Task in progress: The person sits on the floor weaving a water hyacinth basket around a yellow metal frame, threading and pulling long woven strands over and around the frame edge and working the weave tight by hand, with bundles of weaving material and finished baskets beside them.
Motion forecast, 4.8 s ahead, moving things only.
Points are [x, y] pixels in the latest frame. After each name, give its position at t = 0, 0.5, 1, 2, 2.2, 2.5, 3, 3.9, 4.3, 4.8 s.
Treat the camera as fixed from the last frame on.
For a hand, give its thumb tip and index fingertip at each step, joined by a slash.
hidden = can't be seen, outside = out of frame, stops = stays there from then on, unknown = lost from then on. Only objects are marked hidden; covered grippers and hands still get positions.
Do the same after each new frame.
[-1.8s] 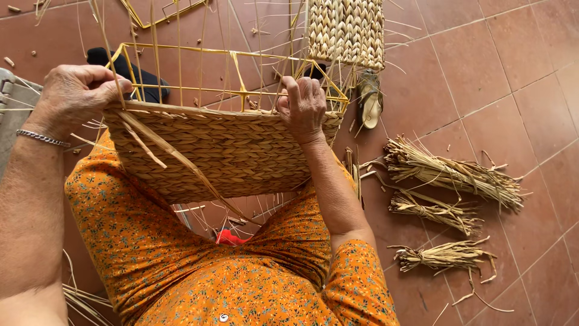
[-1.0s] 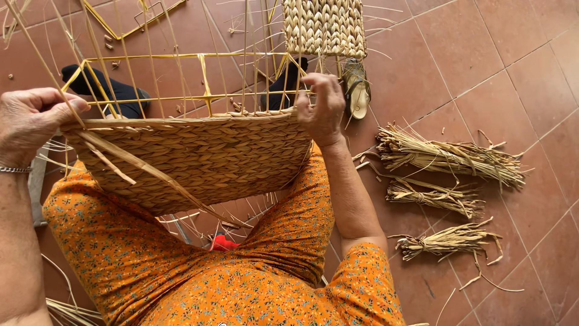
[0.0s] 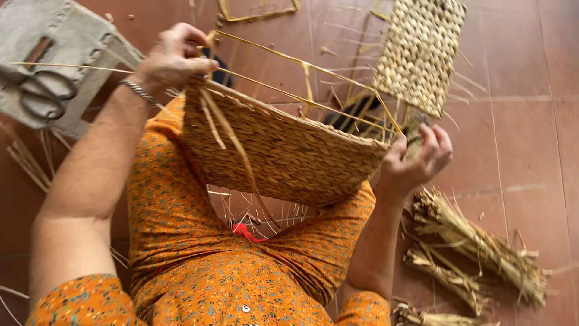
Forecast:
woven basket on yellow frame: [276, 140] [255, 159] [250, 157] [238, 167] [246, 167] [242, 169] [248, 176] [249, 184] [252, 182] [262, 182]
water hyacinth strand: [238, 147] [199, 142] [295, 138] [349, 112] [315, 142] [249, 175] [281, 168] [324, 152] [247, 194] [263, 197]
left hand: [213, 64]/[206, 45] [187, 90]/[178, 84] [191, 85]/[180, 53] [202, 107]/[199, 100] [203, 118]/[189, 109] [190, 105]/[186, 97] [195, 98]/[190, 87] [213, 127]/[226, 124] [229, 130]/[218, 122] [215, 128]/[216, 121]
right hand: [400, 137]/[413, 128] [189, 140]/[207, 123] [229, 105]/[236, 103] [203, 105]/[209, 105] [231, 106]/[244, 109] [230, 111]/[238, 104] [218, 131]/[233, 138] [246, 130]/[236, 116] [264, 136]/[266, 137] [243, 128]/[263, 136]

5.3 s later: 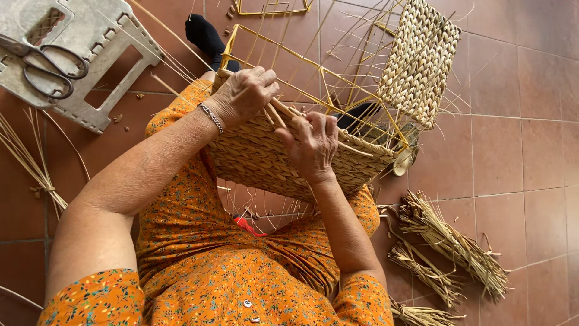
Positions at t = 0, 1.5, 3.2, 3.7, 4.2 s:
woven basket on yellow frame: [291, 143] [298, 145] [303, 159] hidden hidden
water hyacinth strand: [303, 122] [303, 139] hidden hidden hidden
long water hyacinth strand: hidden hidden hidden [379, 257] [386, 241]
left hand: [272, 92]/[272, 88] [277, 105]/[279, 101] unknown
right hand: [281, 131]/[296, 124] [300, 110]/[312, 115] [378, 156]/[391, 154] [381, 224]/[380, 223] [386, 239]/[388, 239]

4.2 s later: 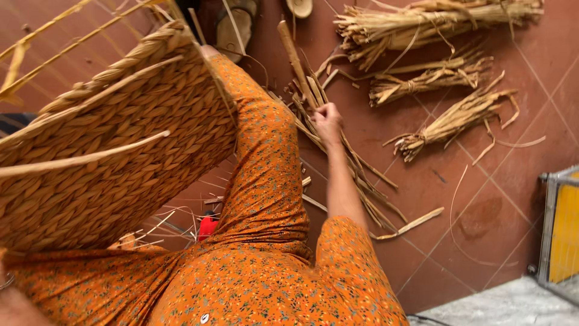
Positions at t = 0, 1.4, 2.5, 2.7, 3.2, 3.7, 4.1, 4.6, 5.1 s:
woven basket on yellow frame: hidden outside outside outside outside outside outside [10, 165] [12, 164]
water hyacinth strand: hidden outside outside outside outside outside [23, 129] [44, 122] hidden
long water hyacinth strand: [317, 109] [51, 133] [48, 107] [60, 111] [57, 111] [89, 152] [80, 163] [111, 147] [145, 91]
right hand: [316, 106]/[316, 105] outside outside outside outside outside outside outside [5, 120]/[15, 114]

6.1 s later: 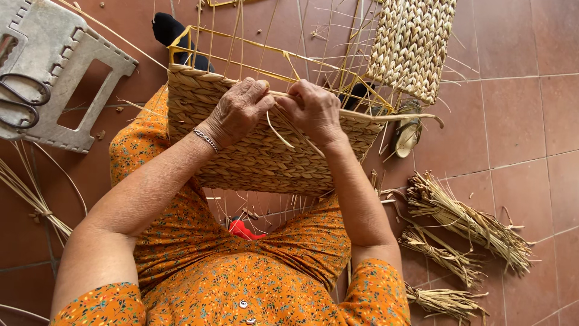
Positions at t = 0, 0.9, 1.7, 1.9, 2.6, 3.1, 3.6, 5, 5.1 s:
woven basket on yellow frame: [267, 131] [266, 132] [269, 130] [269, 131] [272, 131] [271, 132] [270, 131] [273, 125] [276, 122]
long water hyacinth strand: [362, 117] [347, 129] [347, 134] [345, 144] [325, 143] [323, 153] [359, 170] outside outside
left hand: [266, 106]/[267, 100] [280, 86]/[282, 82] [275, 89]/[273, 75] [279, 86]/[270, 74] [289, 101]/[286, 98] [276, 105]/[278, 104] [288, 89]/[286, 72] [289, 100]/[290, 87] [291, 100]/[294, 91]
right hand: [281, 99]/[295, 97] [290, 128]/[303, 122] [290, 92]/[295, 68] [292, 94]/[294, 89] [302, 103]/[308, 93] [297, 96]/[309, 95] [308, 128]/[319, 126] [302, 85]/[300, 84] [302, 85]/[300, 80]

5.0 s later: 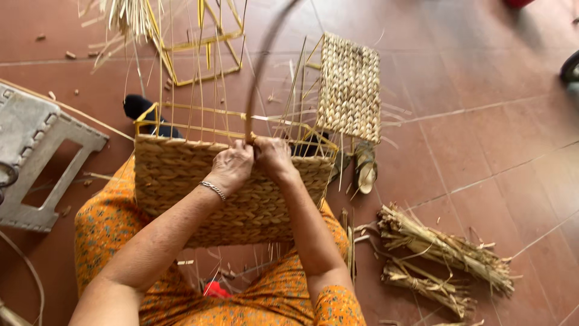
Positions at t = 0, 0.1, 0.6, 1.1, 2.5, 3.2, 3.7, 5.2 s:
long water hyacinth strand: [260, 63] [204, 56] [197, 56] [257, 145] [264, 177] [280, 202] [280, 198] [347, 207]
left hand: [243, 157]/[243, 146] [245, 157]/[248, 149] [248, 155]/[245, 148] [245, 138]/[241, 134] [255, 146]/[249, 145] [152, 145]/[137, 139] [153, 143]/[142, 146] [270, 177]/[273, 161]
right hand: [252, 143]/[250, 143] [251, 144]/[249, 140] [260, 141]/[259, 141] [264, 144]/[267, 140] [269, 156]/[274, 159] [297, 174]/[295, 176] [352, 174]/[341, 185] [290, 164]/[289, 160]

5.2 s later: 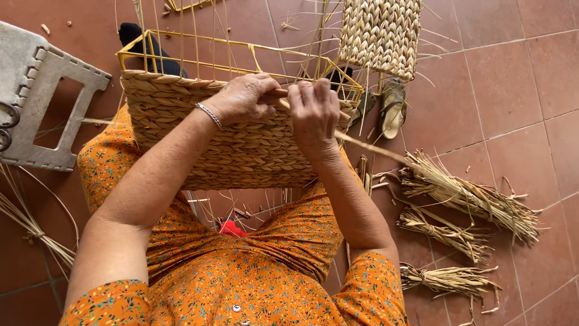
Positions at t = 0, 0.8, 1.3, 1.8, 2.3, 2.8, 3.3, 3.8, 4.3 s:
woven basket on yellow frame: [235, 125] [233, 124] [234, 125] [235, 131] [259, 126] [242, 125] stops
long water hyacinth strand: [362, 145] [350, 150] [317, 144] [310, 153] [303, 148] [316, 145] [339, 151] [337, 153] [346, 139]
thick water hyacinth strand: hidden hidden hidden hidden [367, 228] [401, 180] [367, 157] [373, 155] [386, 156]
left hand: [274, 111]/[278, 92] [267, 99]/[267, 94] [271, 80]/[268, 80] [251, 85]/[258, 82] [255, 88]/[255, 83] [269, 86]/[270, 83] [272, 99]/[271, 98] [276, 89]/[274, 87] [286, 90]/[289, 84]
right hand: [296, 94]/[295, 88] [286, 95]/[295, 90] [296, 104]/[302, 112] [377, 158]/[372, 161] [359, 173]/[363, 163] [404, 153]/[405, 150] [296, 98]/[303, 99] [285, 96]/[297, 94] [310, 109]/[311, 101]

